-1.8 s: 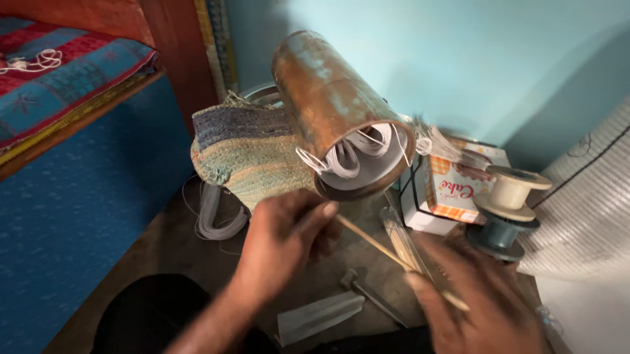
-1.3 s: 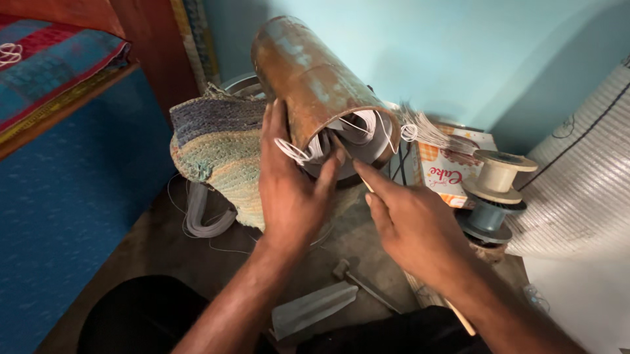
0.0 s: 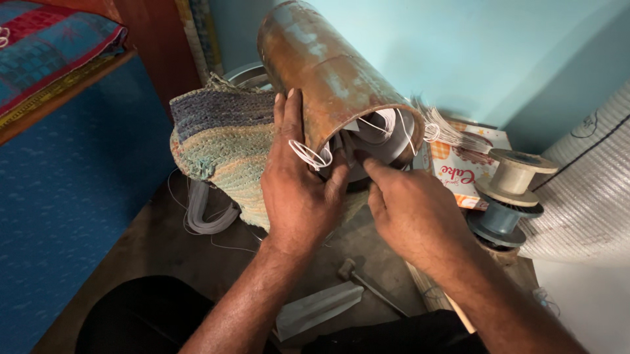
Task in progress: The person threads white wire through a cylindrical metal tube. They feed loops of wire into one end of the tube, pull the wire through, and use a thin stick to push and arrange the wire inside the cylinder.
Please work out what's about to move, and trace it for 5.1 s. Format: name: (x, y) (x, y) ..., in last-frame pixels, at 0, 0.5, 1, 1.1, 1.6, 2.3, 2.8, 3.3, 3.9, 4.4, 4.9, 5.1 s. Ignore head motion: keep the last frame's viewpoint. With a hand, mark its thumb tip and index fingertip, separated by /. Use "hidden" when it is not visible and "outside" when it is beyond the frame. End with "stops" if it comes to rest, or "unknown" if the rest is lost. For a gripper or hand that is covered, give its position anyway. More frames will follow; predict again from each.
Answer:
thin wooden stick: (408, 236) (405, 229) (392, 222) (384, 229) (355, 234) (362, 219) (365, 223) (361, 212) (355, 204) (354, 204) (353, 200) (353, 197)
small metal hammer: (372, 287) (372, 287) (372, 287) (372, 287) (372, 287) (372, 287) (359, 276) (408, 281) (392, 311) outside (409, 350) (394, 312)
left hand: (345, 155)/(288, 95) (343, 155)/(289, 92) (342, 148)/(290, 86) (337, 144)/(290, 78) (326, 163)/(284, 90) (329, 161)/(284, 91) (350, 240)/(381, 205) (351, 202)/(376, 172) (351, 197)/(366, 169) (343, 196)/(364, 171) (348, 190)/(363, 168) (342, 186)/(360, 163)
right hand: (371, 189)/(366, 160) (370, 178)/(372, 178) (358, 170)/(361, 171) (359, 176)/(362, 172) (345, 198)/(344, 190) (345, 186)/(341, 180) (347, 262)/(353, 267) (396, 287)/(398, 274) (375, 299)/(380, 286) (374, 299)/(380, 285) (377, 305)/(382, 290) (376, 306)/(381, 290)

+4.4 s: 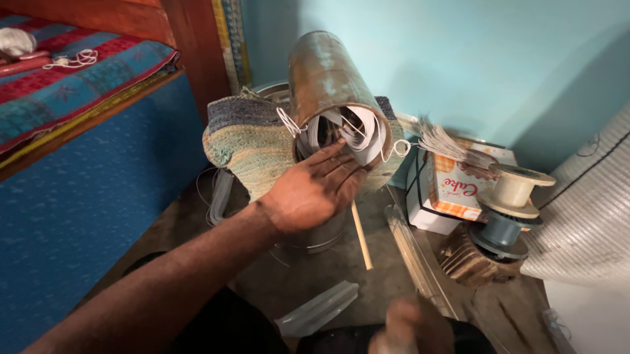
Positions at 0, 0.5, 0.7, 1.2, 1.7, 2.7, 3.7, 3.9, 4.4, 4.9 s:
thin wooden stick: (351, 197) (351, 193) (351, 190) (349, 185) (349, 181) (345, 180) (345, 174) stops
small metal hammer: (402, 342) (398, 336) (387, 301) (392, 282) (385, 277) (398, 328) (392, 290) (379, 254) (374, 252) (406, 289)
left hand: (342, 190)/(361, 168) (347, 184)/(360, 165) (342, 181)/(358, 162) (341, 181)/(355, 160) (341, 180)/(356, 157) (346, 192)/(359, 168) (345, 184)/(358, 161) (344, 187)/(355, 160) (345, 182)/(356, 155) (343, 191)/(353, 165)
right hand: (368, 287)/(375, 275) (370, 293)/(376, 280) (370, 295)/(375, 280) (371, 273)/(381, 264) (366, 270)/(375, 269) (373, 267)/(378, 258) (366, 256)/(374, 246) (364, 250)/(373, 238) (368, 258)/(374, 240) (387, 279)/(390, 274)

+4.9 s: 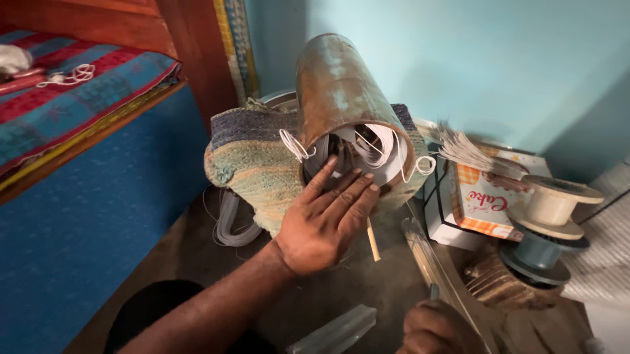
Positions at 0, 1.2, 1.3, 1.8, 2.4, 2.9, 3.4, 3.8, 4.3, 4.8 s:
thin wooden stick: (362, 195) (361, 198) (361, 200) (359, 198) (360, 194) (360, 193) (359, 197) (353, 179) (380, 175) (436, 289)
small metal hammer: (431, 320) (390, 315) (393, 311) (398, 309) (384, 296) (358, 317) (341, 325) stops
left hand: (359, 214)/(371, 186) (363, 208)/(371, 185) (362, 209)/(371, 183) (365, 211)/(372, 187) (362, 207)/(371, 182) (329, 190)/(281, 152) (330, 170)/(295, 110) (332, 176)/(294, 111) (337, 174)/(295, 116) (317, 191)/(290, 122)
right hand: (408, 305)/(412, 300) (381, 300)/(387, 290) (377, 301)/(384, 290) (397, 309)/(403, 296) (369, 295)/(377, 280) (358, 304)/(369, 309) (355, 181)/(347, 184) (353, 159)/(350, 164) (390, 186)/(386, 177) (505, 233)/(479, 225)

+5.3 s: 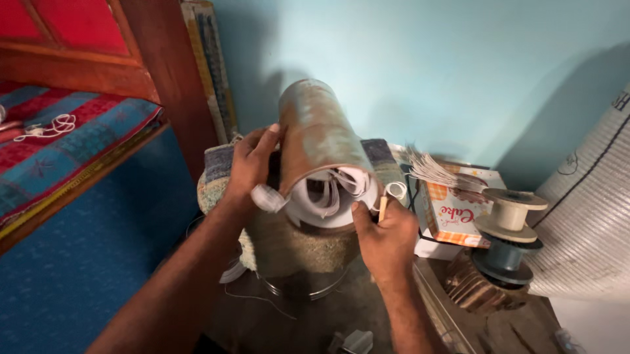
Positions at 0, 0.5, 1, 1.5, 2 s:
rusty metal cylinder with white wire coils: (323, 152) (303, 159) (304, 159) (308, 159) (304, 162)
thin wooden stick: (383, 211) (409, 191) (348, 224) (298, 252) hidden
narrow white insulation strip: hidden hidden hidden (295, 222) outside
left hand: (274, 126)/(283, 132) (245, 129)/(246, 120) (268, 131)/(284, 120) (316, 185)/(316, 161) (297, 197)/(304, 151)
right hand: (356, 202)/(363, 202) (362, 183)/(384, 176) (293, 219)/(297, 218) (293, 251)/(305, 258) (345, 348)/(353, 351)

